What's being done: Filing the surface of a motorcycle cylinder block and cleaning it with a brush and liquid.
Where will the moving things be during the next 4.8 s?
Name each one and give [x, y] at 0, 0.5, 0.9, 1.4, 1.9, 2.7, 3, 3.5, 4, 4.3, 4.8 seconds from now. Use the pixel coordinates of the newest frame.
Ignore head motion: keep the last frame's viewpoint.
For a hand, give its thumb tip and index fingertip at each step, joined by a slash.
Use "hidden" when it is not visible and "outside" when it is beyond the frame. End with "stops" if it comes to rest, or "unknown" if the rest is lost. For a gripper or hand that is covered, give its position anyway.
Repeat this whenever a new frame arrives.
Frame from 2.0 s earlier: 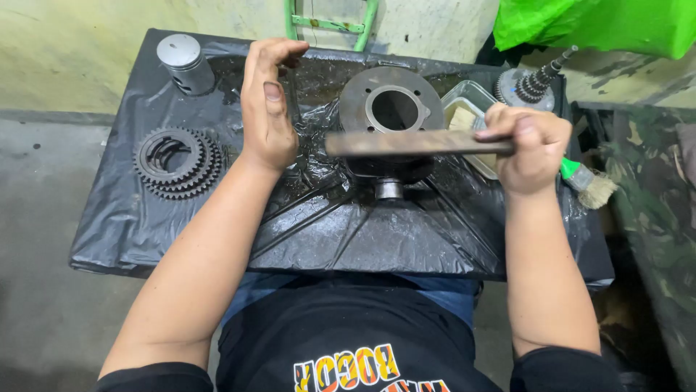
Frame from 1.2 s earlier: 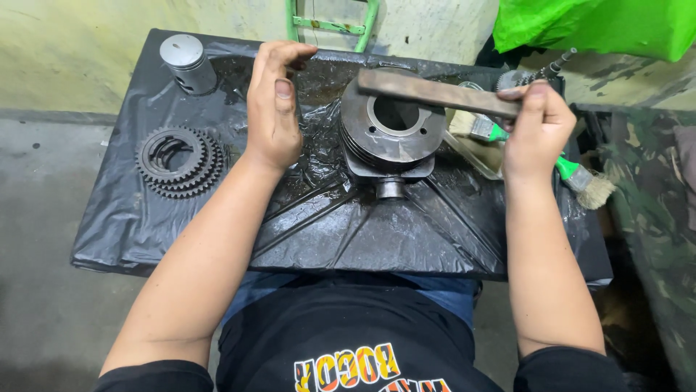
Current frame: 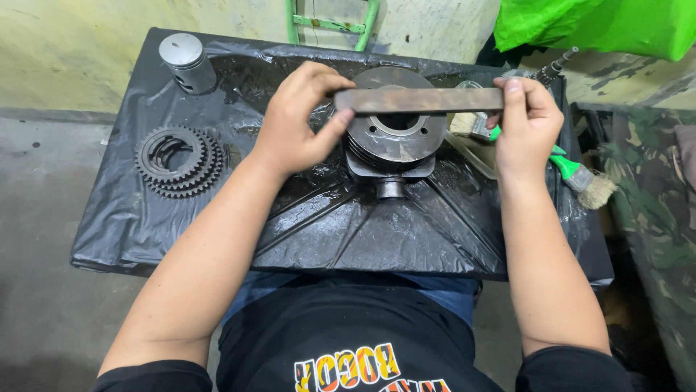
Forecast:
flat metal file: [422, 100] [404, 121] [452, 122] [443, 130] [423, 133] [412, 141] [398, 135] [392, 132] [388, 143] [373, 152] [363, 137]
left hand: [350, 110]/[349, 87] [326, 100]/[324, 104] [312, 96]/[323, 96] [353, 147]/[354, 96] [349, 134]/[346, 125] [333, 129]/[325, 124] [311, 107]/[322, 111] [303, 78]/[307, 58] [330, 87]/[338, 72] [334, 91]/[339, 72] [336, 107]/[356, 81]
right hand: [513, 80]/[497, 86] [473, 111]/[468, 107] [538, 84]/[513, 103] [522, 91]/[509, 110] [499, 104]/[482, 115] [483, 131]/[473, 132] [461, 140]/[462, 135] [440, 170]/[441, 140] [401, 230]/[407, 169] [368, 249]/[386, 173] [345, 225]/[349, 178]

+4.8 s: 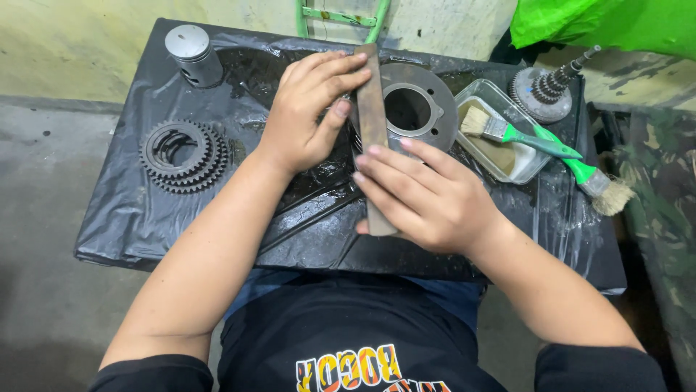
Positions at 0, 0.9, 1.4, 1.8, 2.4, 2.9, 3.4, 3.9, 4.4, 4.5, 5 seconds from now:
flat metal file: [374, 135] [365, 158] [364, 136] [369, 115] [372, 128] [368, 132] [371, 102] [377, 134] [375, 128] [371, 99] [378, 148]
left hand: [346, 103]/[368, 75] [329, 120]/[364, 91] [337, 118]/[366, 82] [338, 118]/[369, 71] [341, 124]/[373, 83] [341, 122]/[370, 80] [341, 116]/[368, 77] [345, 119]/[373, 83] [347, 120]/[372, 84] [346, 116]/[370, 78] [344, 113]/[369, 83]
right hand: [352, 227]/[358, 178] [335, 255]/[339, 200] [331, 230]/[337, 177] [333, 209]/[343, 150] [339, 230]/[350, 162] [348, 233]/[353, 163] [349, 194]/[358, 132] [359, 234]/[368, 165] [359, 223]/[369, 153] [348, 191]/[365, 130] [371, 251]/[376, 179]

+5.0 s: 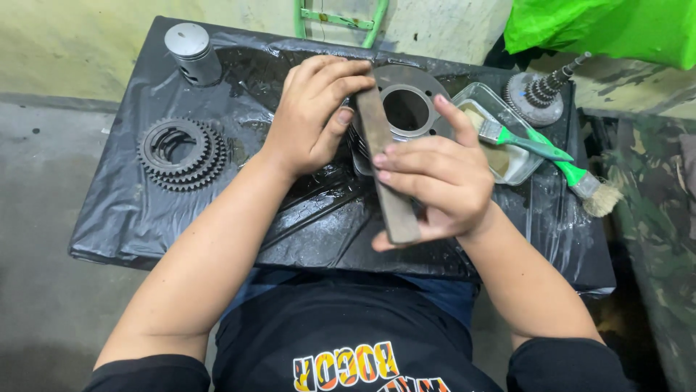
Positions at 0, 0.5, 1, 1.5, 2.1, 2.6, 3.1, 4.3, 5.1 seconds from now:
flat metal file: [381, 147] [375, 123] [370, 114] [384, 143] [426, 75] [451, 70] [448, 71] [428, 77] [417, 69]
left hand: [348, 112]/[371, 83] [350, 108]/[368, 76] [348, 106]/[369, 71] [351, 108]/[371, 73] [345, 96]/[364, 52] [345, 101]/[366, 65] [350, 101]/[369, 66] [339, 78]/[343, 40] [332, 71]/[338, 29]
right hand: [373, 248]/[379, 178] [365, 214]/[376, 146] [359, 215]/[373, 151] [373, 236]/[387, 168] [490, 85]/[470, 67] [538, 65]/[511, 65] [544, 65]/[514, 62] [471, 96]/[480, 79] [462, 87]/[454, 72]

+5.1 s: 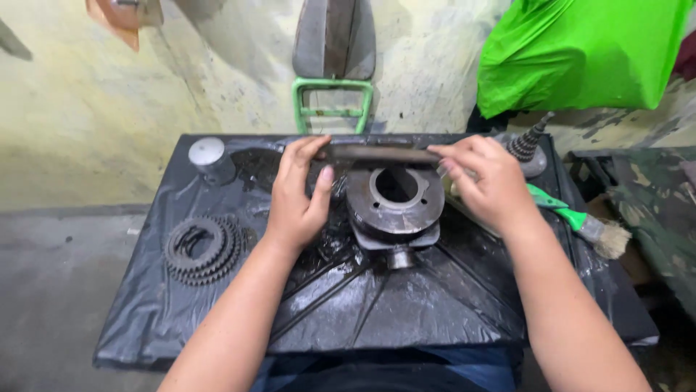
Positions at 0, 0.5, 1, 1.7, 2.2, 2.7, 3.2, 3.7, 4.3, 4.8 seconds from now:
flat metal file: [398, 156] [394, 165] [397, 159] [399, 158] [396, 163] [412, 148] [398, 159] [402, 159] [411, 149] [400, 168]
left hand: [326, 169]/[327, 136] [317, 168]/[327, 140] [323, 169]/[333, 142] [329, 172]/[336, 142] [326, 169]/[332, 138] [324, 167]/[328, 137] [326, 169]/[329, 141] [325, 168]/[336, 141] [330, 170]/[344, 145] [328, 168]/[338, 140]
right hand: [441, 163]/[432, 152] [436, 169]/[429, 156] [435, 165]/[429, 152] [438, 166]/[434, 154] [434, 177]/[431, 165] [440, 167]/[442, 156] [435, 177]/[438, 165] [434, 176]/[433, 164] [444, 170]/[444, 156] [434, 187]/[433, 170]

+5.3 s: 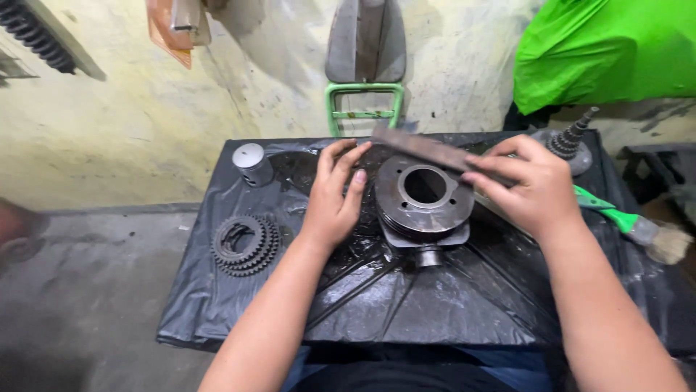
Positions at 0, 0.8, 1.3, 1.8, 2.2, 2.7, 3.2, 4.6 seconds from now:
flat metal file: [437, 152] [432, 165] [428, 164] [408, 181] [398, 198] [404, 172] [396, 197] [410, 167]
left hand: [360, 173]/[368, 145] [362, 172]/[370, 141] [356, 174]/[363, 143] [325, 179]/[335, 141] [319, 183]/[329, 142] [324, 180]/[331, 144] [327, 181]/[335, 149] [338, 177]/[348, 154]
right hand: [469, 176]/[470, 157] [467, 182]/[469, 170] [459, 184]/[460, 171] [445, 197]/[446, 185] [437, 209]/[438, 198] [442, 191]/[442, 182] [432, 211]/[430, 193] [443, 187]/[442, 177]

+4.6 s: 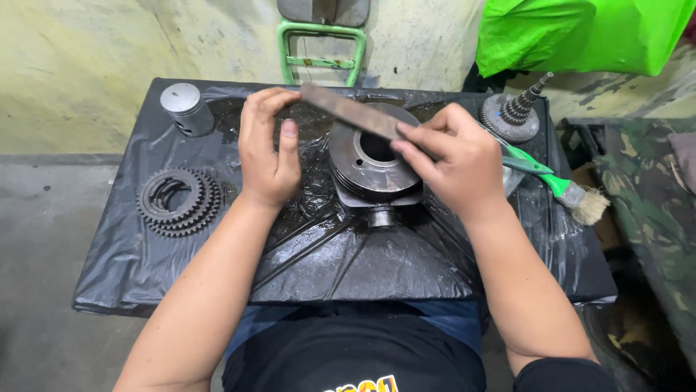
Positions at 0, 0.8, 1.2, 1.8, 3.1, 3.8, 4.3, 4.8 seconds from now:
flat metal file: [367, 119] [370, 136] [359, 153] [365, 150] [366, 123] [392, 102] [369, 128] [395, 182]
left hand: [285, 124]/[297, 97] [301, 119]/[311, 111] [291, 120]/[305, 108] [283, 128]/[302, 113] [287, 119]/[299, 103] [288, 116]/[298, 97] [292, 116]/[296, 94] [252, 136]/[301, 92]
right hand: [401, 143]/[400, 132] [393, 157]/[391, 146] [389, 168]/[390, 157] [391, 163]/[394, 150] [399, 145]/[397, 136] [421, 126]/[424, 118] [403, 147]/[404, 139] [440, 169]/[445, 170]

